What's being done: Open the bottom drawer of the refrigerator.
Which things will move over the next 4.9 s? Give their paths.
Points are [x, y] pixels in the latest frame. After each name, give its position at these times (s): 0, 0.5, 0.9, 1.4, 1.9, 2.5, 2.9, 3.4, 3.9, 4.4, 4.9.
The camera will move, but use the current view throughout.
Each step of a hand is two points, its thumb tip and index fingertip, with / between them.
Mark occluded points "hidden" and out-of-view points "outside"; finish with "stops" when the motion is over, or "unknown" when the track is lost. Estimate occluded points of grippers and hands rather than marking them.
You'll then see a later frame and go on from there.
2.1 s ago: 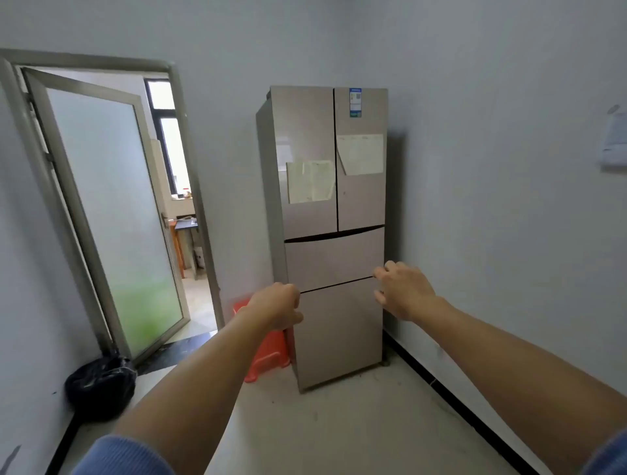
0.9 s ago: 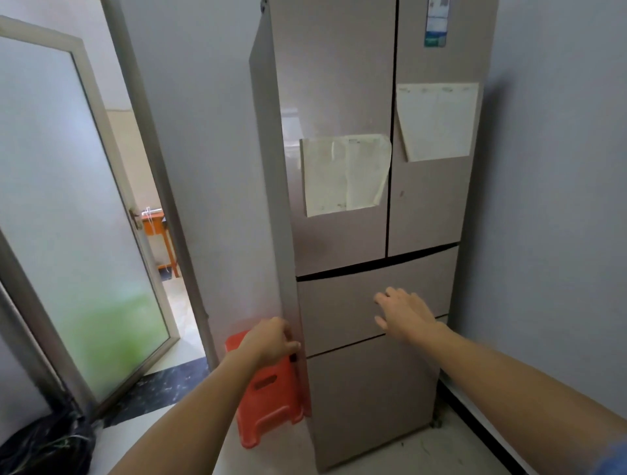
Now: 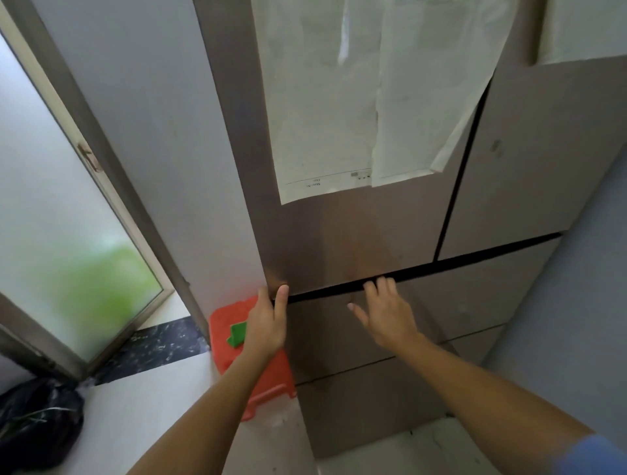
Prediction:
brown fridge compartment door with white lining: [421, 315] [432, 328] [532, 471] outside outside outside [573, 325] stops
clear plastic fridge drawer: hidden [371, 282] [371, 282] [371, 282] [371, 282] [371, 282] [371, 282] [371, 282] [375, 300] [383, 298] [396, 315]
left hand: [286, 284]/[282, 291] [310, 350]/[297, 383] [428, 410]/[401, 425] outside outside outside [539, 363]/[531, 368] [368, 330]/[372, 341] [325, 286]/[339, 293] [334, 288]/[352, 289] [349, 327]/[364, 334]
right hand: [352, 306]/[369, 295] [398, 349]/[408, 347] outside/[586, 437] outside outside outside outside [456, 296]/[453, 305] [453, 259]/[432, 267] [457, 265]/[441, 271] [490, 294]/[471, 304]

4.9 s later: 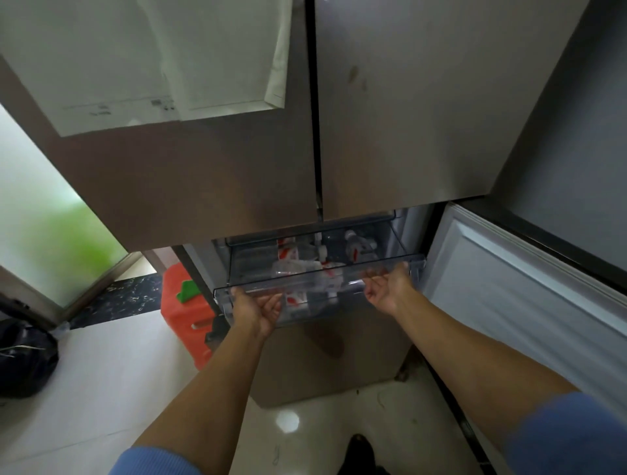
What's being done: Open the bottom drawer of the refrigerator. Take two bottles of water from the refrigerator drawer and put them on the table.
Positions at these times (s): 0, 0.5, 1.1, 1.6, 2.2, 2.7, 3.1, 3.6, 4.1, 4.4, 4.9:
clear plastic fridge drawer: [318, 279] [324, 305] stops
water bottle with red and white label: [306, 268] [306, 268] [306, 268] [325, 306] [379, 277] [373, 290] [362, 288] [343, 285] outside hidden hidden
water bottle with red and white label: hidden [281, 290] [281, 290] [281, 290] [275, 289] [282, 286] [289, 281] [238, 288] hidden hidden hidden
left hand: [236, 287]/[264, 295] [233, 339]/[282, 343] [239, 337]/[265, 359] [245, 334]/[253, 374] [324, 278]/[322, 268] [332, 288]/[340, 269] [304, 287]/[296, 271] [210, 243]/[185, 254] unknown
right hand: [400, 261]/[375, 271] [418, 309]/[395, 317] [353, 296]/[362, 302] [336, 311]/[337, 304] [393, 286]/[393, 260] [386, 279]/[392, 268] [354, 273]/[368, 269] [314, 254]/[328, 247] outside unknown

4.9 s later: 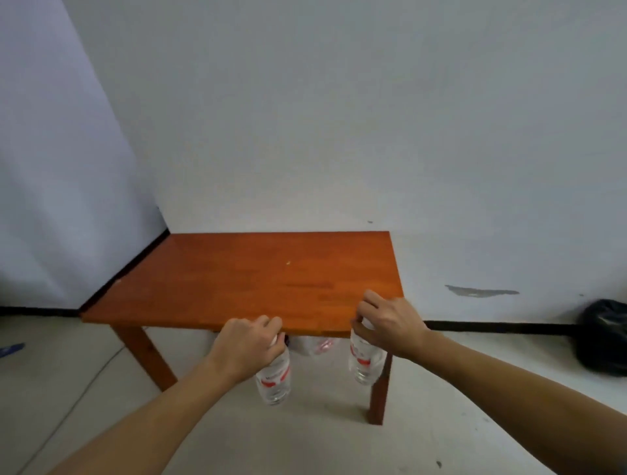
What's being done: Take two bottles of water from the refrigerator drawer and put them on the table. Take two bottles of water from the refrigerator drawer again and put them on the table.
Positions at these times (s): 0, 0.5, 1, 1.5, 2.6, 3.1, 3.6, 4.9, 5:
water bottle with red and white label: [366, 355] [259, 280] [215, 238] [202, 213] [181, 203] [172, 202] hidden hidden hidden
water bottle with red and white label: [273, 372] [198, 311] [168, 252] [169, 224] [165, 209] [150, 203] hidden hidden hidden
left hand: [280, 336]/[266, 342] [201, 284]/[190, 288] [177, 230]/[174, 231] [175, 210]/[170, 213] [178, 201]/[177, 201] [217, 203]/[221, 204] [278, 294]/[280, 292] unknown
right hand: [353, 317]/[366, 318] [253, 260]/[259, 259] [221, 229]/[225, 227] [204, 206]/[211, 207] [192, 205]/[203, 202] [231, 212]/[243, 211] [281, 342]/[300, 356] unknown

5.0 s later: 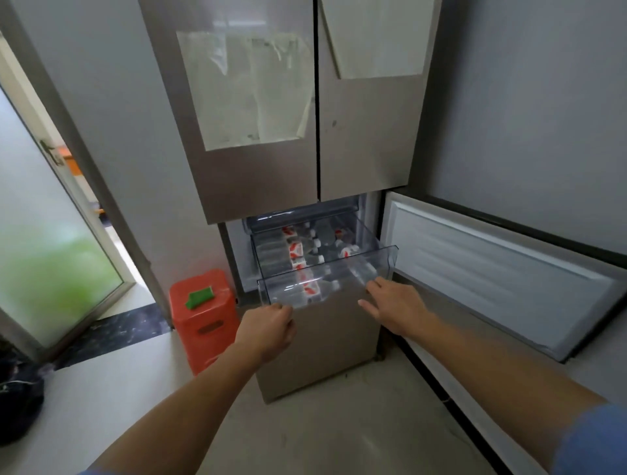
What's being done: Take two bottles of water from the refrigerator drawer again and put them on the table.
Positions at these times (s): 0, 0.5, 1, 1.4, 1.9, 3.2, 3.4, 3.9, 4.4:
water bottle with red and white label: [357, 261] [357, 261] [347, 262] [345, 271] [351, 268] [314, 220] [294, 256] outside hidden
water bottle with red and white label: [291, 251] [291, 251] [284, 249] [286, 253] [285, 245] [270, 230] [252, 292] outside hidden
left hand: [294, 318]/[287, 321] [305, 252]/[301, 249] [313, 251]/[316, 238] [315, 249]/[320, 240] [304, 261]/[311, 244] [260, 205]/[246, 211] [233, 257]/[224, 266] outside unknown
right hand: [359, 299]/[369, 291] [353, 240]/[359, 233] [351, 243]/[354, 239] [341, 254]/[349, 239] [337, 244]/[347, 238] [312, 180]/[322, 181] [287, 215]/[296, 213] outside unknown

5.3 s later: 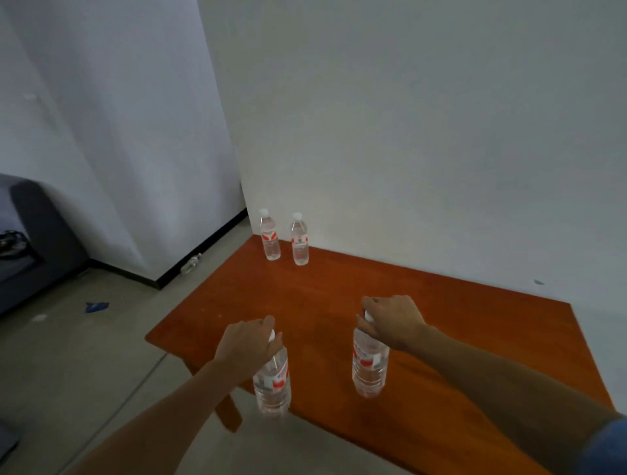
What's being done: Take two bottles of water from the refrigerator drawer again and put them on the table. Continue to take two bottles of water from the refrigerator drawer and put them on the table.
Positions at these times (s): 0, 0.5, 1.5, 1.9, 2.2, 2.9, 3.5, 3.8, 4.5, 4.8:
water bottle with red and white label: [369, 357] [328, 274] [323, 253] [322, 246] stops
water bottle with red and white label: [272, 378] [268, 281] [285, 264] [284, 250] stops
left hand: [283, 327]/[271, 332] [269, 237]/[267, 232] [281, 217]/[284, 216] [320, 224]/[325, 222] [379, 298]/[385, 294] unknown
right hand: [354, 313]/[366, 308] [315, 230]/[326, 230] [311, 223]/[326, 216] [358, 252]/[373, 250] [424, 360]/[453, 367] unknown

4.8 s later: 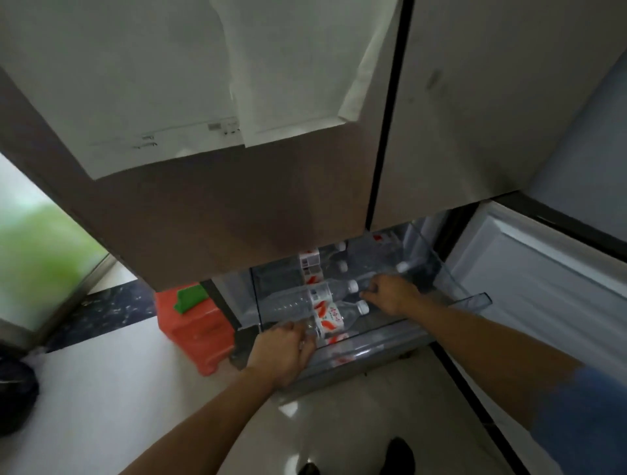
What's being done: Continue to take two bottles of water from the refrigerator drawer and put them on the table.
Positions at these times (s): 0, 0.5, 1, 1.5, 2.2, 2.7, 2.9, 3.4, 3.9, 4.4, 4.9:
water bottle with red and white label: [321, 318] [322, 318] [392, 294] [408, 294] [407, 293] [390, 349] outside hidden hidden hidden hidden
water bottle with red and white label: [309, 297] [309, 297] [301, 299] [302, 302] [318, 321] [269, 446] outside hidden hidden hidden hidden
left hand: [315, 332]/[306, 334] [314, 325]/[298, 336] [347, 290]/[339, 276] [356, 297]/[357, 281] [345, 293]/[328, 280] [264, 430]/[218, 451] outside unknown
right hand: [361, 293]/[369, 298] [348, 286]/[357, 303] [417, 257]/[422, 268] [430, 268]/[443, 271] [390, 270]/[402, 265] [361, 313]/[374, 297] outside/[277, 455] unknown

